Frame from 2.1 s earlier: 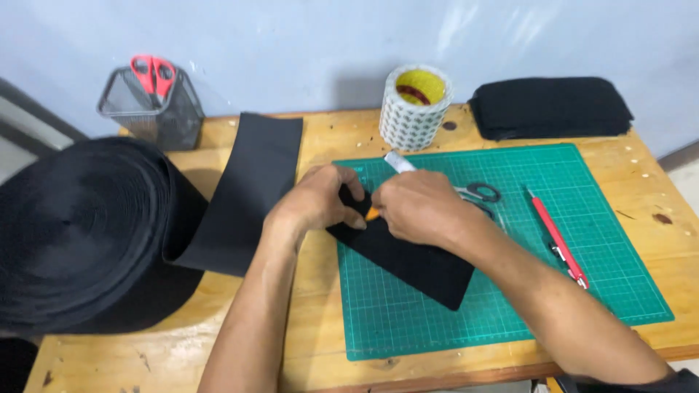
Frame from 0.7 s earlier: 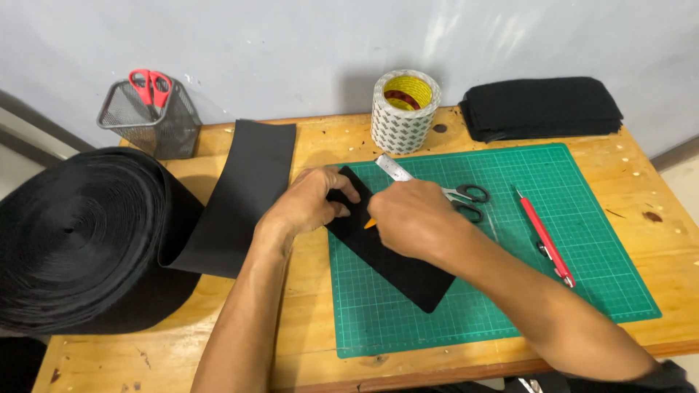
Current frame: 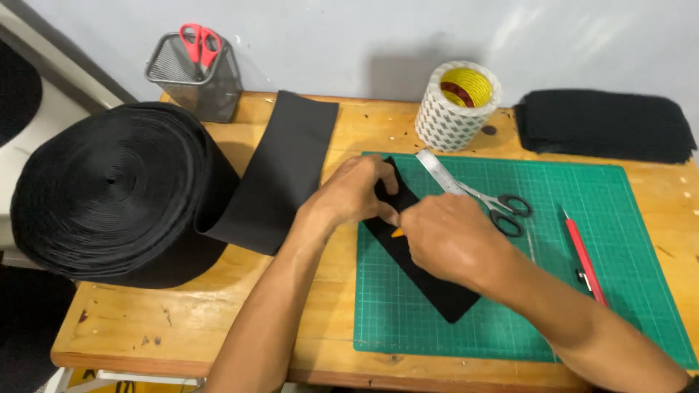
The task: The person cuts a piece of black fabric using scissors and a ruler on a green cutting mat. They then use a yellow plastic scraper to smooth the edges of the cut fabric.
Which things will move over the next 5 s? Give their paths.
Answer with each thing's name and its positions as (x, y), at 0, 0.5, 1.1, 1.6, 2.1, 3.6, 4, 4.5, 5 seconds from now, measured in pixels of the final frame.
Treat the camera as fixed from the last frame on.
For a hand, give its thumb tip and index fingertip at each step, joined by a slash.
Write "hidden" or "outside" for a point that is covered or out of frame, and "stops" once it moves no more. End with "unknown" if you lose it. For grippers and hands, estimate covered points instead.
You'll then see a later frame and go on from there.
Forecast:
black rectangular fabric piece: (413, 247) (408, 232) (409, 232) (404, 223) (399, 232) (407, 231) (403, 229) (404, 236) (411, 235)
yellow-orange plastic scraper: (398, 233) (416, 253) (431, 295) (401, 270) (397, 244) (445, 260) (413, 262) (399, 220) (481, 288)
left hand: (394, 220)/(395, 193) (385, 218)/(385, 188) (380, 216)/(383, 189) (381, 218)/(382, 184) (381, 223)/(375, 187) (376, 216)/(377, 185) (374, 217)/(374, 185) (375, 218)/(384, 192) (376, 219)/(383, 192)
right hand: (422, 227)/(423, 237) (444, 254)/(439, 256) (463, 291)/(459, 304) (424, 269)/(422, 276) (430, 248)/(414, 248) (481, 282)/(462, 276) (437, 258)/(439, 275) (424, 220)/(424, 228) (511, 293)/(507, 302)

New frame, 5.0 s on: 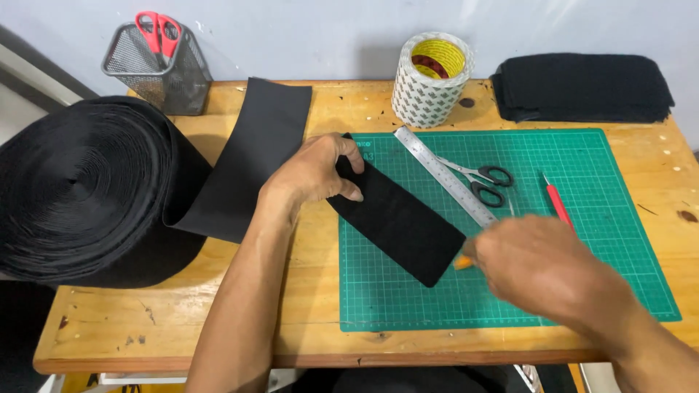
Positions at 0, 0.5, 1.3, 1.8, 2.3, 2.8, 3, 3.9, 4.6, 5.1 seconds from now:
black rectangular fabric piece: (393, 215) (391, 218) (393, 218) (393, 217) (379, 208) (380, 209) (367, 188) (396, 209) (419, 212) (412, 214)
yellow-orange plastic scraper: (464, 262) (384, 201) (363, 175) (473, 262) (378, 219) (380, 236) (412, 228) (564, 188) (612, 185) (635, 189)
left hand: (356, 201)/(362, 174) (356, 200)/(362, 172) (348, 190)/(359, 174) (350, 191)/(359, 174) (353, 189)/(360, 168) (352, 189)/(362, 171) (351, 187)/(362, 171) (352, 175)/(367, 126) (381, 169)/(372, 168) (366, 177)/(348, 175)
right hand: (493, 264)/(491, 273) (404, 198)/(407, 203) (389, 172)/(390, 180) (516, 259)/(497, 269) (403, 217)/(406, 234) (417, 236)/(420, 254) (378, 223)/(384, 241) (555, 195)/(558, 231) (602, 196)/(605, 188) (609, 197)/(631, 199)

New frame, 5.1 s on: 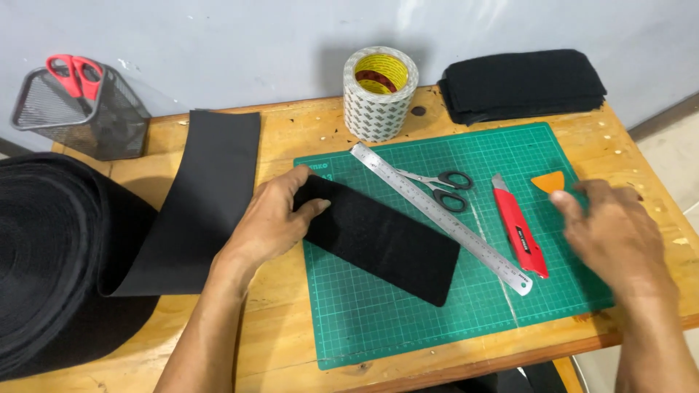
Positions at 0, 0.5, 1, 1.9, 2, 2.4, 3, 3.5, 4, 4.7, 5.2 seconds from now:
black rectangular fabric piece: (374, 235) (372, 234) (371, 233) (377, 221) (381, 211) (394, 198) (406, 189) (399, 176) (402, 177) stops
left hand: (321, 202)/(301, 204) (318, 202)/(296, 203) (319, 204)/(305, 210) (326, 190)/(329, 175) (324, 187)/(325, 176) (316, 167)/(267, 184) (319, 167)/(307, 178) (310, 161)/(302, 171) (312, 169)/(308, 175) (305, 160)/(306, 164) (324, 182)/(306, 171)
right hand: (559, 190)/(580, 188) (561, 202)/(595, 192) (567, 194)/(589, 195) (437, 234)/(439, 205) (448, 217)/(442, 187) (468, 187)/(470, 173) (487, 162)/(480, 152) (477, 171)/(490, 177) (478, 167)/(492, 169) (479, 168)/(488, 167) (484, 163)/(496, 163)

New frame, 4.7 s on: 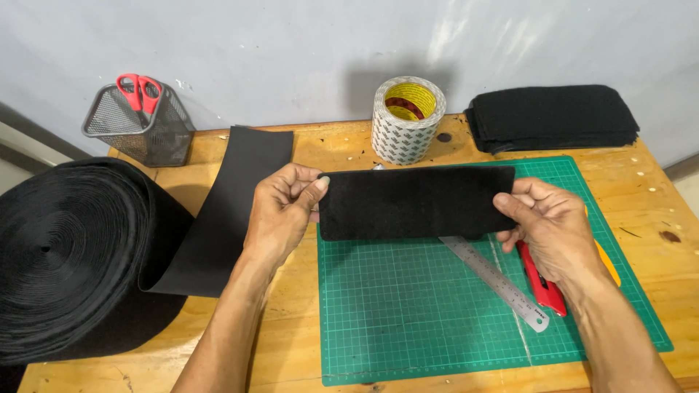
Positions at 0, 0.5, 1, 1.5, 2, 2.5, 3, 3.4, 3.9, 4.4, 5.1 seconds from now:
black rectangular fabric piece: (417, 203) (420, 205) (421, 205) (421, 202) (417, 199) (414, 198) (419, 183) stops
left hand: (326, 179)/(326, 184) (342, 201)/(326, 190) (346, 202)/(322, 197) (345, 196)/(310, 203) (338, 188)/(318, 196) (326, 187)/(325, 183) (327, 188)/(329, 182) (338, 184)/(314, 166) (325, 178)/(316, 160) (329, 182)/(321, 142) (325, 184)/(337, 171)
right hand: (495, 199)/(505, 199) (500, 194)/(513, 195) (501, 195)/(509, 195) (502, 194)/(515, 192) (502, 194)/(511, 195) (502, 194)/(501, 178) (514, 192)/(516, 184) (515, 189)/(517, 180) (510, 189)/(526, 176) (513, 188)/(528, 169) (533, 188)/(522, 173)

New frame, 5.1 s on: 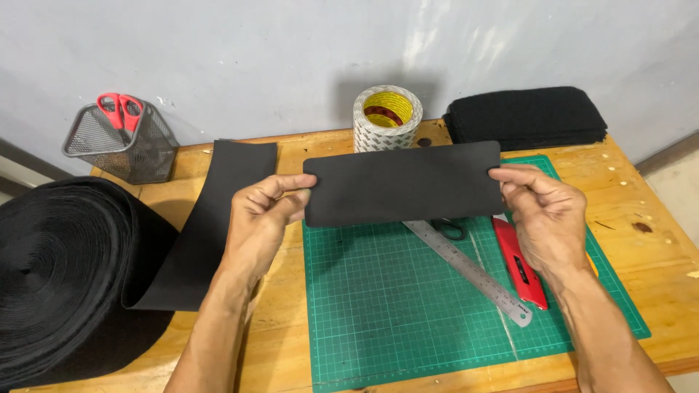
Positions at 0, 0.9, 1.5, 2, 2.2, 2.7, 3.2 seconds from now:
black rectangular fabric piece: (402, 183) (516, 160) (531, 106) (523, 110) stops
left hand: (304, 193)/(316, 179) (452, 164)/(443, 169) (483, 107)/(470, 116) (473, 112)/(459, 114) (468, 109)/(459, 113) (423, 162)/(421, 149) (266, 231)/(202, 193)
right hand: (506, 187)/(495, 173) (600, 146)/(621, 148) (606, 93)/(611, 86) (590, 99)/(589, 94) (596, 95)/(591, 92) (577, 113)/(574, 111) (374, 250)/(375, 243)

